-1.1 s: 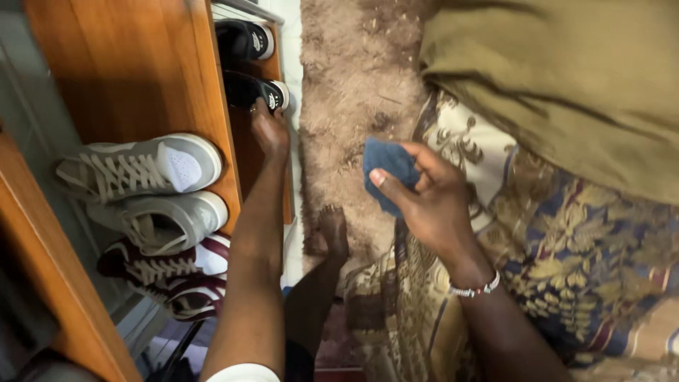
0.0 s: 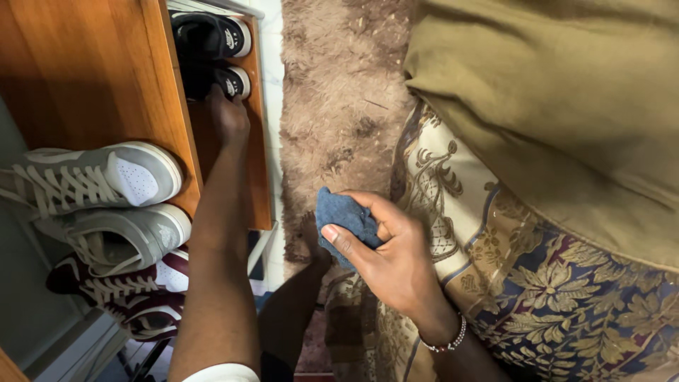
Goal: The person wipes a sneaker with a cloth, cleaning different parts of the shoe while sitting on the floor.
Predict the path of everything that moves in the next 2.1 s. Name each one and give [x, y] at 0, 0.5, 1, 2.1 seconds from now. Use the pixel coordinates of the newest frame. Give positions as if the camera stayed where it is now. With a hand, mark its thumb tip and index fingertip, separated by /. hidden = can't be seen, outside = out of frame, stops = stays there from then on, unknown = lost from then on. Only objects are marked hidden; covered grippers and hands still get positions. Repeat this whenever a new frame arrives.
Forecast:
black sneaker with white sole: [216, 82] [222, 80] [219, 81] outside
blue cloth: [346, 222] [344, 217] [347, 218] outside
left hand: [233, 83]/[216, 75] [246, 96]/[230, 85] [246, 95]/[232, 85] outside
right hand: [328, 231]/[334, 199] [328, 227]/[332, 194] [327, 225]/[333, 193] outside

